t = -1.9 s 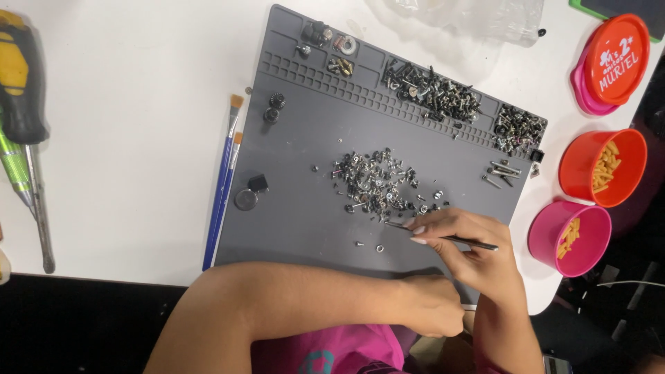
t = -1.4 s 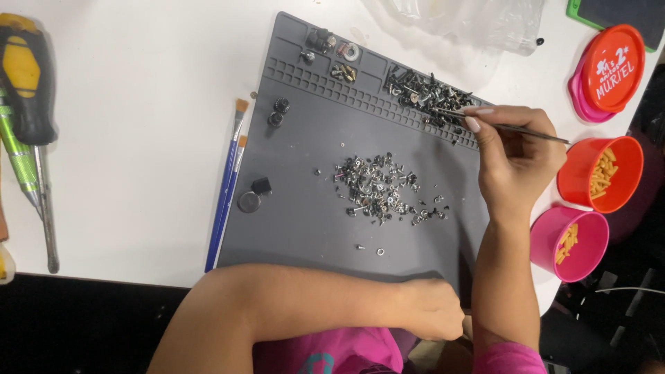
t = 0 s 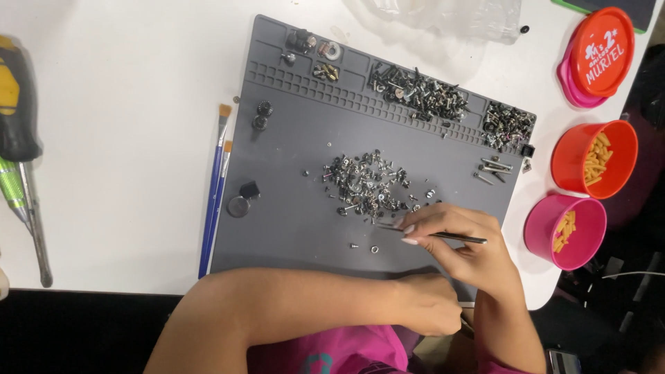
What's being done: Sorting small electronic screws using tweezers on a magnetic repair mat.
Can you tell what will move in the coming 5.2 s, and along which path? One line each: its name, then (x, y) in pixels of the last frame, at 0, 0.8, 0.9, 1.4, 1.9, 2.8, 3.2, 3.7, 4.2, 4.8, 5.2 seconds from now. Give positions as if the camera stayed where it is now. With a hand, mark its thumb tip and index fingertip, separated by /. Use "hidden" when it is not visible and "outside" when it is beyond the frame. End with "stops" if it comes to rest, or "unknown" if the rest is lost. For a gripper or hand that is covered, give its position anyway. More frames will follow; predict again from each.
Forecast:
metal tweezers: (432, 233) (437, 231) (477, 218) (571, 163) (463, 231) (585, 182) (571, 163) (573, 164) (567, 181) (479, 222) (471, 227)
right hand: (412, 239)/(409, 241) (411, 234)/(414, 230) (441, 217)/(449, 212) (544, 143)/(555, 149) (428, 230)/(439, 225) (549, 155)/(560, 166) (545, 144)/(556, 150) (545, 142)/(556, 152) (539, 159)/(552, 166) (451, 221)/(461, 219) (446, 228)/(453, 225)

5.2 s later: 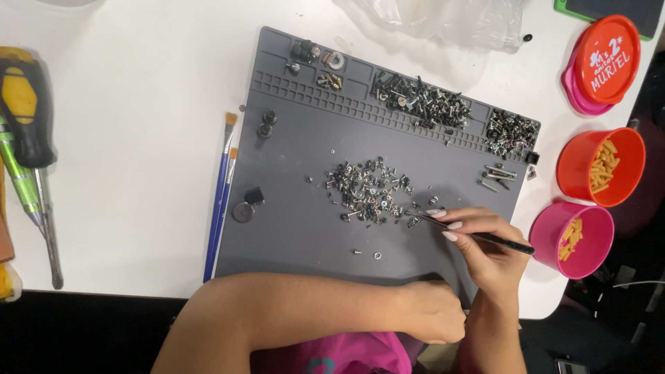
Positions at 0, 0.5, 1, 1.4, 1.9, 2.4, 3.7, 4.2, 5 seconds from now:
metal tweezers: (472, 233) (461, 209) (463, 179) (443, 193) (463, 187) (500, 120) (419, 181) (579, 119) (488, 165)
left hand: (443, 323)/(434, 323) (445, 322)/(436, 325) (446, 325)/(440, 326) (447, 336)/(445, 333) (442, 333)/(438, 332) (435, 327)/(425, 327) (451, 332)/(438, 331) (428, 331)/(421, 329) (433, 329)/(426, 332)
right hand: (447, 233)/(454, 231) (436, 212)/(444, 208) (434, 185)/(442, 177) (412, 191)/(422, 186) (426, 182)/(440, 177) (474, 109)/(482, 111) (401, 183)/(394, 186) (551, 108)/(558, 114) (451, 173)/(463, 161)

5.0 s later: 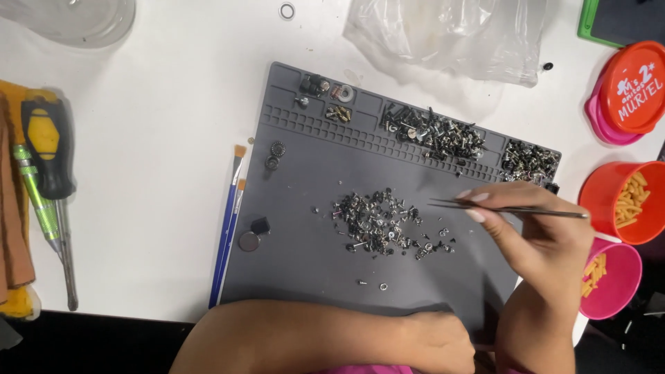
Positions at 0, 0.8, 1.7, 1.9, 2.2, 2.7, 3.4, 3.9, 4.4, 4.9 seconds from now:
metal tweezers: (509, 209) (548, 193) (481, 203) (468, 203) (470, 201) (609, 166) (473, 228) (571, 202) (606, 174) (464, 221)
left hand: (446, 362)/(439, 364) (442, 359)/(437, 359) (442, 363)/(438, 362) (441, 363)/(439, 361) (446, 363)/(439, 363) (443, 358)/(434, 360) (442, 364)/(433, 367) (442, 360)/(435, 364) (433, 357)/(427, 362) (439, 358)/(434, 360)
right hand: (470, 214)/(482, 203) (506, 184)/(517, 185) (450, 198)/(465, 193) (437, 198)/(452, 194) (444, 194)/(449, 190) (580, 148)/(581, 157) (450, 232)/(447, 231) (532, 190)/(535, 195) (570, 162)/(579, 164) (434, 230)/(440, 221)

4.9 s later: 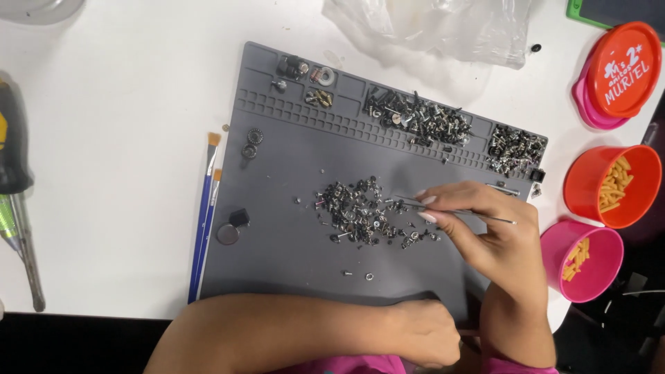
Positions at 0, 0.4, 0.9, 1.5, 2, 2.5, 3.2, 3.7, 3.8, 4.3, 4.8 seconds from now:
metal tweezers: (455, 210) (443, 211) (606, 190) (595, 207) (574, 233) (495, 254) (492, 246) (611, 216) (600, 210) (471, 258) (460, 260)
left hand: (430, 345)/(425, 347) (431, 351)/(427, 350) (426, 347)/(419, 347) (425, 354)/(414, 354) (424, 359)/(419, 363) (433, 360)/(426, 360) (428, 360)/(420, 357) (426, 362)/(416, 358) (428, 362)/(418, 358) (431, 360)/(424, 354) (432, 361)/(422, 355)
right hand: (424, 219)/(430, 210) (415, 218)/(417, 211) (584, 167)/(591, 175) (571, 181)/(582, 191) (553, 205)/(561, 213) (469, 239)/(471, 238) (471, 240)/(468, 236) (594, 191)/(595, 199) (581, 184)/(581, 191) (440, 253)/(451, 244) (430, 249)/(439, 243)

